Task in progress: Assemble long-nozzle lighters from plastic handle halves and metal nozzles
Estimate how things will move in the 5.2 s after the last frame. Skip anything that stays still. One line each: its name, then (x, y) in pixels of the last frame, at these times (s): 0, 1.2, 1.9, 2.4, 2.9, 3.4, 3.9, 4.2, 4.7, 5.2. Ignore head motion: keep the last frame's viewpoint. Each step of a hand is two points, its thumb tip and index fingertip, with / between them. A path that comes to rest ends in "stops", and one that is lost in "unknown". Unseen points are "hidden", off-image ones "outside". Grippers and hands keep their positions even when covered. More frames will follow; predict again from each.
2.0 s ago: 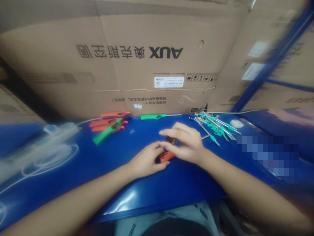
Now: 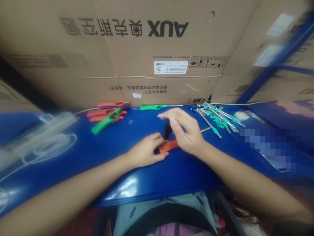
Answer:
black and yellow screwdriver: (168, 130) (163, 132) (164, 133) (170, 131) (166, 131) (165, 134) (161, 135) (166, 135) (160, 136) (177, 120)
left hand: (167, 154)/(168, 147) (167, 153)/(167, 148) (167, 154)/(168, 147) (166, 154)/(169, 146) (167, 154)/(167, 147) (167, 153)/(167, 148) (167, 153)/(166, 149) (166, 152)/(164, 151) (166, 152)/(164, 150) (161, 149)/(161, 144)
right hand: (169, 124)/(159, 120) (166, 132)/(153, 121) (169, 127)/(155, 121) (163, 133)/(158, 124) (165, 132)/(155, 121) (168, 132)/(153, 123) (167, 132)/(154, 127) (161, 139)/(156, 131) (162, 137)/(151, 127) (167, 122)/(172, 114)

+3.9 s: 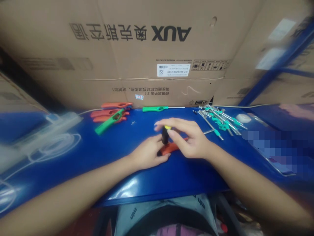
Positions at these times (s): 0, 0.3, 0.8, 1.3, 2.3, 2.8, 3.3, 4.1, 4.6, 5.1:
orange long-nozzle lighter: (171, 148) (169, 149) (168, 149) (173, 143) (158, 112) stops
black and yellow screwdriver: (165, 135) (170, 135) (164, 136) (180, 121) (198, 120) stops
green handle half: (110, 121) (110, 121) (110, 121) (110, 121) (110, 121) (121, 113) (125, 123) (165, 136) (166, 136) (171, 136)
green handle half: (110, 124) (110, 124) (110, 124) (110, 124) (110, 124) (121, 115) (125, 127) (166, 140) (169, 152) (158, 139)
left hand: (168, 154)/(168, 150) (168, 153)/(166, 152) (168, 153)/(166, 151) (163, 150)/(163, 145) (149, 114)/(149, 110) (123, 121)/(119, 115) (120, 134)/(121, 131) (159, 147)/(161, 132) (159, 144)/(159, 131) (162, 145)/(165, 139)
right hand: (170, 133)/(157, 128) (163, 140)/(159, 132) (164, 138)/(154, 128) (170, 123)/(174, 116) (196, 123)/(193, 120) (199, 125)/(196, 120) (198, 125)/(196, 120) (175, 136)/(176, 138) (177, 147)/(185, 148) (199, 117)/(201, 120)

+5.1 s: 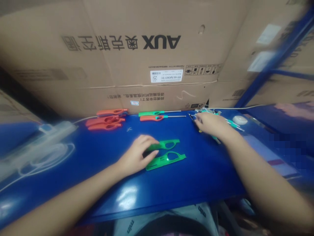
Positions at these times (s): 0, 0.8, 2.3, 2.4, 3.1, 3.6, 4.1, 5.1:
green handle half: (163, 144) (147, 138) stops
green handle half: (165, 160) (165, 160) (165, 160) (165, 160) (165, 160) (165, 160) (152, 149) (153, 151)
metal nozzle with teal collar and tube: hidden (192, 121) (165, 138) (165, 140) (165, 145) (165, 146) (164, 150) (165, 152)
left hand: (158, 153)/(161, 146) (147, 149)/(153, 144) (146, 145)/(149, 138) (147, 145)/(149, 139) (148, 145)/(151, 144) (148, 147)/(151, 146) (148, 147)/(151, 148) (149, 157)/(150, 147)
right hand: (195, 122)/(198, 124) (190, 125)/(188, 125) (167, 139)/(166, 139) (167, 141)/(166, 141) (167, 146)/(164, 146) (167, 146)/(164, 147) (166, 150)/(164, 152) (167, 153)/(166, 155)

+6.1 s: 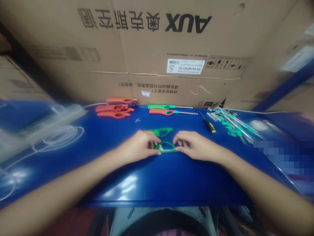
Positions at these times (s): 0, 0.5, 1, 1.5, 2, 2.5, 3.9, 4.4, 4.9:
metal nozzle with teal collar and tube: (177, 149) (176, 151) (188, 150) (189, 149) (189, 150) (189, 148) (187, 146) stops
left hand: (161, 154)/(162, 144) (162, 155)/(163, 145) (164, 154)/(166, 147) (164, 145)/(164, 146) (165, 145)/(164, 148) (163, 146)/(165, 146) (160, 151)/(161, 152) (162, 158)/(163, 152) (163, 158)/(164, 152)
right hand: (177, 149)/(175, 147) (176, 151)/(170, 148) (173, 155)/(170, 152) (171, 152)/(172, 151) (170, 157)/(173, 154) (171, 153)/(170, 151) (170, 150)/(167, 146) (170, 147)/(169, 149) (171, 147)/(170, 149)

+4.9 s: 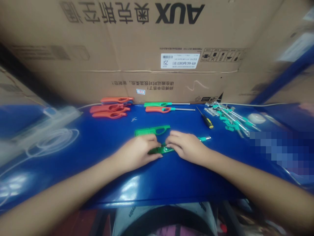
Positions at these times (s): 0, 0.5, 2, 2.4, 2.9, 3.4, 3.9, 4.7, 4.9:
green handle half: (163, 150) (163, 150) (162, 146) (164, 144) (164, 144) (166, 141) stops
left hand: (160, 156)/(161, 150) (158, 156)/(158, 152) (159, 151)/(165, 145) (159, 151)/(166, 149) (159, 150)/(165, 150) (158, 147)/(165, 147) (161, 148)/(161, 150) (161, 145)/(164, 142) (161, 146)/(165, 142)
right hand: (169, 145)/(168, 147) (167, 146)/(167, 147) (170, 143)/(171, 146) (175, 147)/(176, 147) (174, 147)/(174, 148) (222, 122)/(219, 117) (222, 121)/(222, 118) (181, 131)/(176, 132) (181, 126)/(178, 129)

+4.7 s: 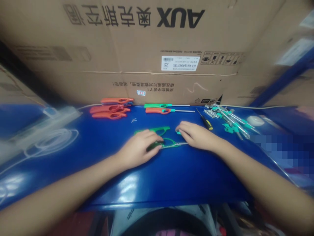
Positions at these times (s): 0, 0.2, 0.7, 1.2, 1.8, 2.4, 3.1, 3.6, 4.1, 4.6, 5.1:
green handle half: (164, 143) (164, 143) (164, 143) (164, 143) (161, 146) (159, 148) (159, 148) (159, 150) (163, 150) (158, 149) (158, 149)
small teal plastic trigger: (178, 132) (181, 131) (179, 134) (177, 131) (167, 142) (166, 146) (166, 147) (166, 148) (169, 148) (166, 147) (168, 146)
left hand: (161, 147)/(164, 143) (160, 147)/(165, 143) (161, 147)/(165, 143) (161, 147)/(165, 141) (160, 149)/(164, 142) (162, 153)/(164, 146) (162, 153)/(163, 147) (162, 153)/(167, 145) (163, 153)/(168, 148) (163, 153)/(164, 146) (163, 154)/(163, 145)
right hand: (180, 133)/(176, 134) (181, 128)/(178, 131) (183, 126)/(178, 127) (179, 135)/(182, 135) (173, 144)/(174, 145) (173, 148)/(174, 149) (173, 150)/(176, 151) (174, 149)/(176, 152) (175, 149)/(177, 152) (173, 151)/(176, 153) (174, 149)/(178, 151)

